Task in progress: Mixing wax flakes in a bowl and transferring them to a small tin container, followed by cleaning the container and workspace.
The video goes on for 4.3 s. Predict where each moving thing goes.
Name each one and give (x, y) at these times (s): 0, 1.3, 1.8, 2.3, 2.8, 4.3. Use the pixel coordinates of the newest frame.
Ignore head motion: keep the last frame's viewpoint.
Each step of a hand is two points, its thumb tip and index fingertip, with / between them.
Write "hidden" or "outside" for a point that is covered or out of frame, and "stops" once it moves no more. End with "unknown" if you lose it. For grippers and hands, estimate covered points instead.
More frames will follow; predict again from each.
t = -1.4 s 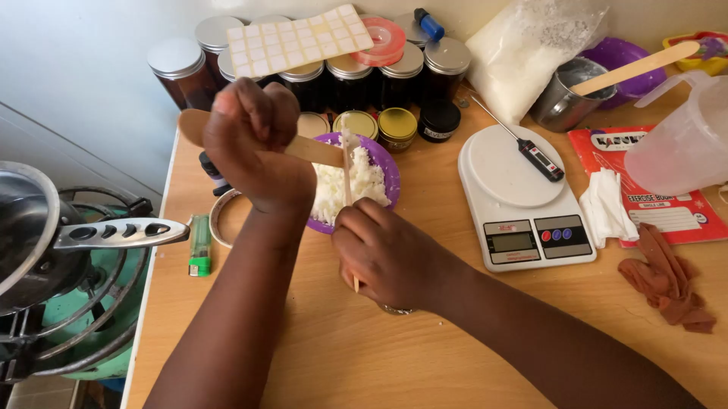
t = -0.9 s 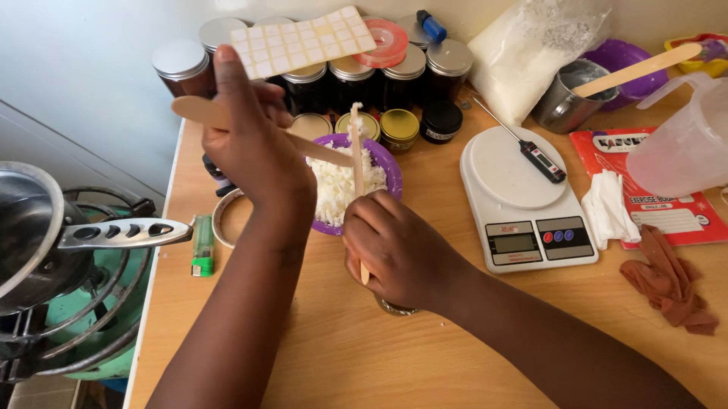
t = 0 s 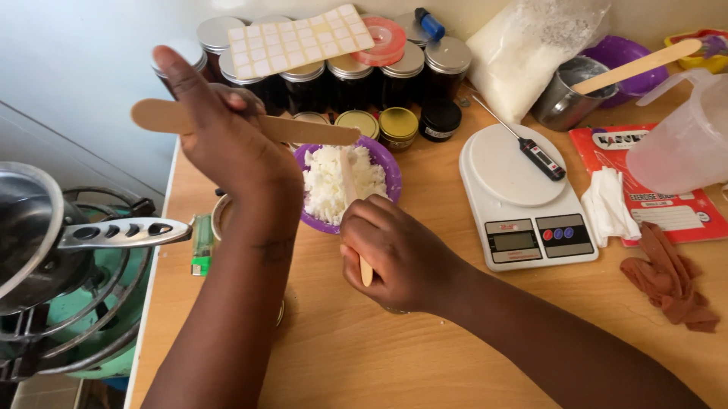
wooden stirring stick: (247, 125) (227, 116) (248, 120) (220, 124) (302, 133) (277, 139)
wooden stirring stick: (354, 216) (371, 208) (383, 173) (373, 190) (411, 153) (408, 168)
left hand: (162, 61)/(220, 110) (175, 23)/(209, 101) (221, 31)/(250, 105) (163, 42)/(217, 122) (280, 52)/(332, 104) (230, 92)/(262, 117)
right hand: (346, 247)/(359, 256) (364, 231)/(375, 242) (377, 210)/(387, 218) (364, 221)/(370, 231) (434, 140)/(397, 148) (434, 148)/(413, 169)

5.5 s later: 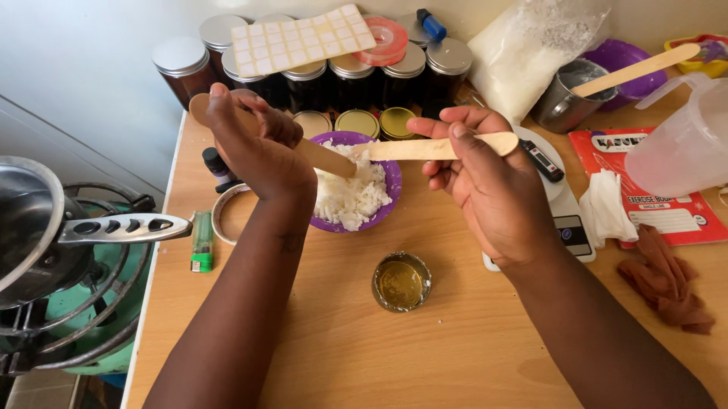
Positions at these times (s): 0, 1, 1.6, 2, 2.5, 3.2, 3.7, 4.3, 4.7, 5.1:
wooden stirring stick: (274, 137) (274, 135) (272, 135) (285, 135) (270, 133) (306, 139) (280, 134) (288, 123) (295, 130) (282, 126)
wooden stirring stick: (435, 149) (408, 180) (454, 161) (388, 178) (415, 205) (396, 152) (417, 167) (428, 135) (430, 138) (423, 144)
left hand: (219, 93)/(252, 114) (216, 90)/(251, 111) (220, 93)/(246, 112) (232, 82)/(265, 110) (211, 87)/(246, 108) (262, 95)/(296, 118) (226, 92)/(263, 114) (245, 84)/(285, 119) (270, 101)/(301, 129) (246, 91)/(287, 122)
right hand: (459, 131)/(448, 121) (401, 168)/(379, 200) (454, 140)/(428, 170) (389, 206)/(380, 205) (409, 221)/(404, 238) (416, 160)/(420, 157) (440, 178)/(443, 175) (493, 103)/(442, 119) (482, 98)/(437, 127) (461, 109)/(426, 136)

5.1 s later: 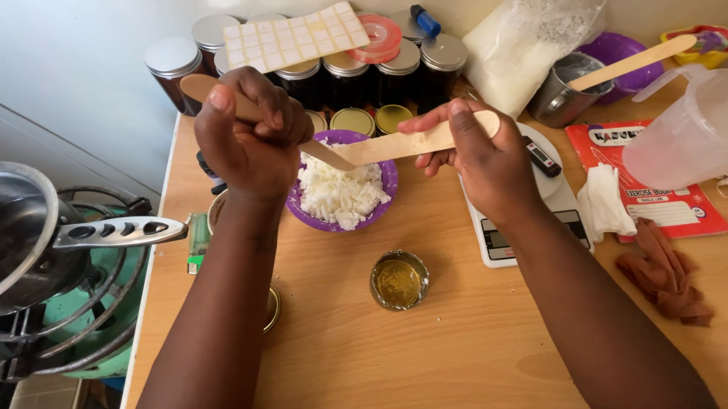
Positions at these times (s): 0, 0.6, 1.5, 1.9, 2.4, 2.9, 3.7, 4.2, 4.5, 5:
wooden stirring stick: (268, 125) (233, 109) (315, 145) (443, 213) (504, 200) (461, 265) (442, 249) (440, 264) (456, 248) (443, 237)
wooden stirring stick: (414, 141) (412, 132) (390, 155) (380, 155) stops
left hand: (229, 90)/(273, 121) (156, 59)/(220, 100) (293, 130)/(332, 130) (460, 285)/(464, 202) (394, 307)/(367, 273) (406, 311)/(387, 243) (398, 311)/(392, 248) stops
right hand: (450, 105)/(416, 133) (453, 104)/(426, 119) (422, 143)/(418, 121) (428, 252)/(429, 161) (591, 174)/(569, 166) (477, 259)/(462, 247) (474, 243)/(462, 240) (451, 280)/(455, 265) (470, 255)/(476, 244) (453, 227)/(457, 227)

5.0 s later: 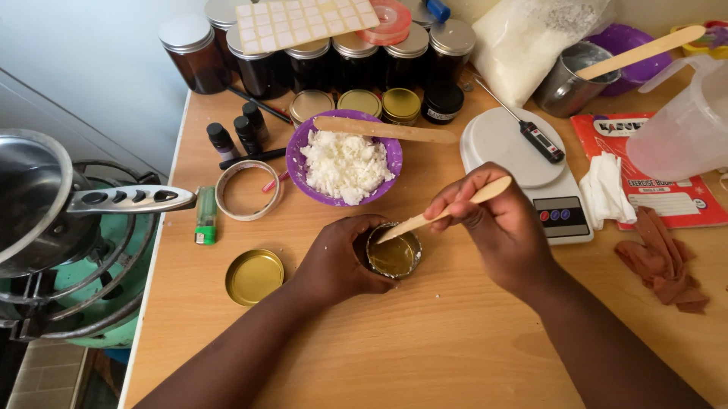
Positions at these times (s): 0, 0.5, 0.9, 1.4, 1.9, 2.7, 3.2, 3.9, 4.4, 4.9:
wooden stirring stick: (444, 211) (445, 225) (454, 229) (445, 246) (445, 239) (448, 236) (450, 226) (437, 250) (420, 263) (435, 249)
left hand: (397, 288)/(392, 227) (397, 290)/(392, 232) (394, 289)/(391, 229) (395, 288)/(393, 228) (392, 296)/(400, 235) (396, 291)/(399, 228) (392, 294)/(402, 239) (391, 293)/(398, 231) stops
right hand: (454, 202)/(458, 203) (450, 213)/(460, 216) (453, 224)/(466, 226) (430, 254)/(448, 246) (449, 233)/(459, 241) (432, 240)/(449, 234) (459, 218)/(463, 220) (421, 263)/(442, 247) (406, 275)/(406, 262) (421, 267)/(435, 259)

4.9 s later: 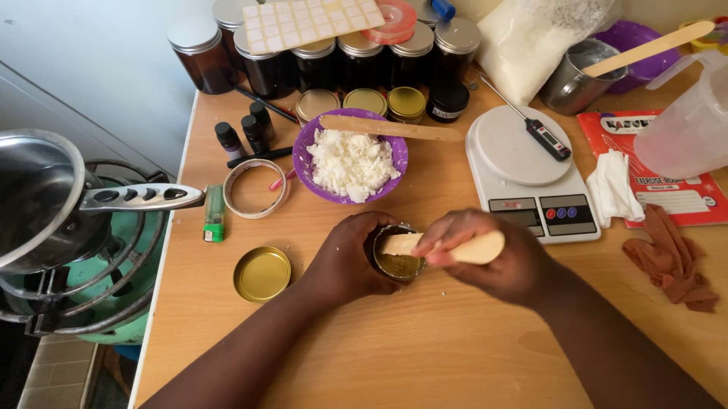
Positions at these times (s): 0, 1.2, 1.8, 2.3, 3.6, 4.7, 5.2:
wooden stirring stick: (440, 245) (448, 228) (446, 234) (434, 244) (507, 238) (462, 256) (454, 243)
small gold tin container: (397, 252) (398, 251) (397, 253) (397, 250) (388, 255) (384, 246) (383, 247)
left hand: (399, 286)/(399, 225) (401, 287)/(396, 223) (394, 290)/(401, 229) (396, 284)/(402, 229) (366, 287)/(405, 236) (389, 281)/(392, 215) (387, 279)/(390, 217)
right hand: (426, 263)/(439, 255) (447, 229)/(455, 227) (446, 237)/(452, 236) (418, 254)/(435, 245) (503, 250)/(521, 235) (447, 271)/(439, 259) (441, 243)/(430, 237)

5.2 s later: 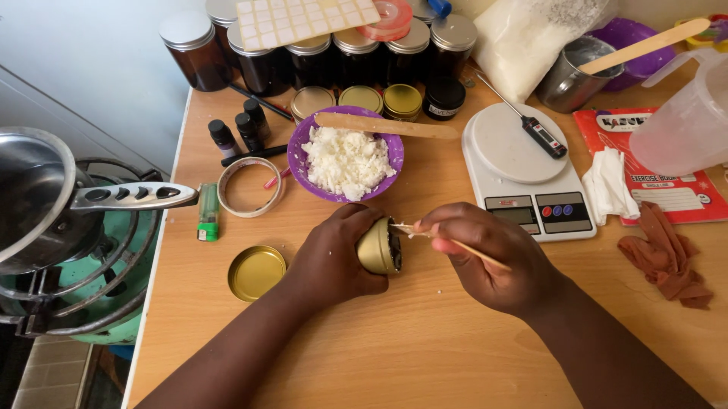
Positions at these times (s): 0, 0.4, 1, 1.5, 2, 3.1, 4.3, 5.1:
wooden stirring stick: (449, 241) (456, 218) (469, 196) (487, 181) (478, 228) (479, 231) (454, 194) (478, 214)
small gold tin container: (379, 245) (382, 248) (383, 246) (387, 239) (379, 242) (383, 235) (369, 230) (382, 240)
left hand: (383, 277)/(386, 215) (386, 278)/(393, 219) (389, 258)/(397, 213) (392, 280)/(392, 207) (376, 276)/(383, 222) (391, 264)/(383, 202) (386, 241)/(367, 196) (376, 267)/(391, 210)
right hand: (436, 241)/(425, 235) (450, 203)/(438, 203) (488, 160)/(479, 166) (502, 158)/(495, 163) (468, 232)/(457, 226) (466, 233)/(456, 230) (485, 156)/(484, 166) (474, 219)/(465, 212)

